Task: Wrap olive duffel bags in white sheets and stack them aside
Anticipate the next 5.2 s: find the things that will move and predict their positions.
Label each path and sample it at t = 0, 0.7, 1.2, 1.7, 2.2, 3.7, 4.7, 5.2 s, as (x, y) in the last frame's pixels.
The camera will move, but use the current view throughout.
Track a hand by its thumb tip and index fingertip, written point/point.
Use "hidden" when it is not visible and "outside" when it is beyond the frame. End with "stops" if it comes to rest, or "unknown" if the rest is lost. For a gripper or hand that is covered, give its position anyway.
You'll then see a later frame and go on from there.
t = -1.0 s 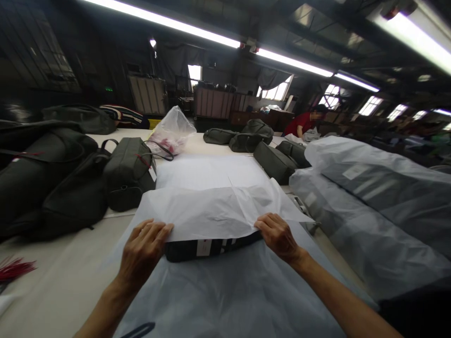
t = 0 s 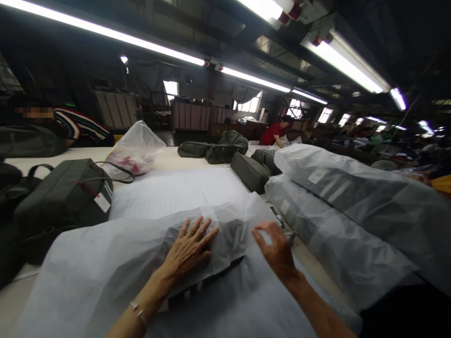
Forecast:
white wrapping sheet: (176, 258) (186, 257) (174, 267) (173, 259) (174, 263) (175, 291) (162, 319) (164, 293)
left hand: (206, 249)/(218, 230) (212, 255)/(219, 233) (213, 261)/(216, 241) (52, 246)/(34, 250) outside (213, 260)/(217, 232) (212, 263)/(216, 235) (205, 247)/(215, 233)
right hand: (253, 232)/(254, 228) (271, 218)/(273, 223) (205, 228)/(201, 217) (200, 237)/(197, 224) (199, 233)/(195, 223) outside outside (209, 220)/(217, 226)

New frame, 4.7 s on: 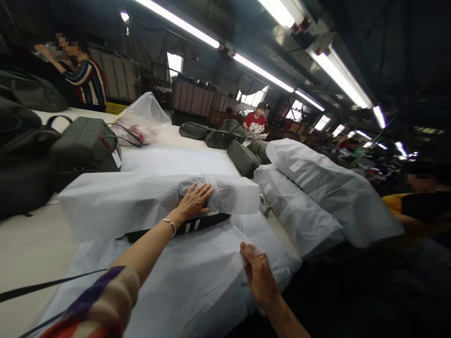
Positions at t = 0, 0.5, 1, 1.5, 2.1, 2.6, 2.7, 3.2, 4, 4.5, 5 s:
white wrapping sheet: (176, 225) (175, 217) (176, 199) (183, 212) (165, 209) (170, 201) (173, 199) (165, 200) (162, 204) (174, 195) (184, 192)
left hand: (208, 208)/(214, 190) (205, 197)/(212, 189) (177, 182)/(183, 174) outside/(42, 296) (18, 255)/(32, 254) (116, 223)/(108, 203) (102, 223)/(108, 205) (65, 173)/(59, 167) (196, 194)/(202, 181) (204, 187)/(205, 177) (202, 189)/(204, 179)
right hand: (242, 245)/(240, 254) (213, 173)/(218, 179) (210, 173)/(211, 174) (212, 176)/(211, 176) (211, 176)/(210, 176) (210, 176)/(210, 176) (210, 176)/(210, 176) (210, 176)/(210, 177) (211, 172)/(208, 175) (246, 195)/(254, 192) (253, 177)/(251, 181)

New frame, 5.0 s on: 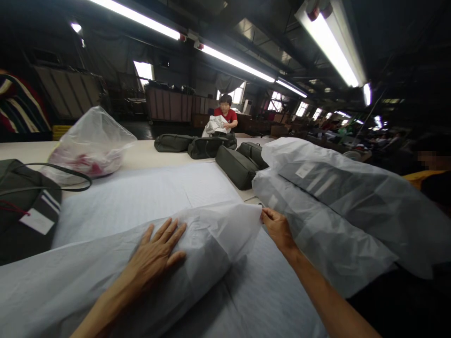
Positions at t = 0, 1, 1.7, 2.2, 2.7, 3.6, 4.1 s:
white wrapping sheet: (148, 274) (127, 283) (130, 288) (153, 266) (175, 252) (175, 257) (148, 277)
right hand: (258, 211)/(256, 213) (229, 212)/(223, 204) (183, 217)/(180, 217) (246, 188)/(243, 190) (276, 220)/(277, 224) (286, 229)/(288, 234) (279, 228)/(287, 235)

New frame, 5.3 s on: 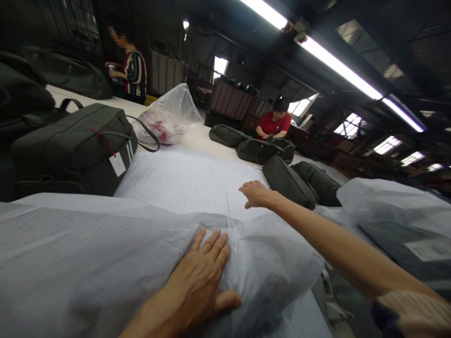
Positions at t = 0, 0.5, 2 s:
white wrapping sheet: (173, 272) (154, 282) (147, 294)
left hand: (242, 303)/(234, 249) (243, 302)/(232, 250) (78, 245)/(60, 242)
right hand: (237, 209)/(234, 193) (240, 220)/(239, 211) (243, 256)/(236, 236)

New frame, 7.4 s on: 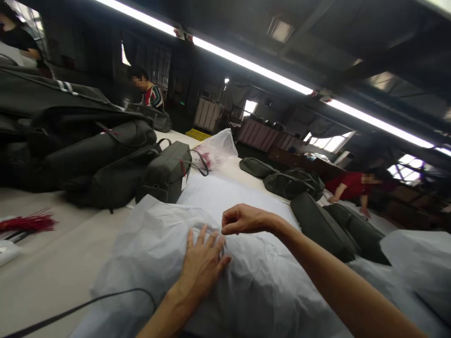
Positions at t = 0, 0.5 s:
white wrapping sheet: (218, 277) (209, 264)
right hand: (224, 236)/(227, 235) (214, 236)/(216, 232)

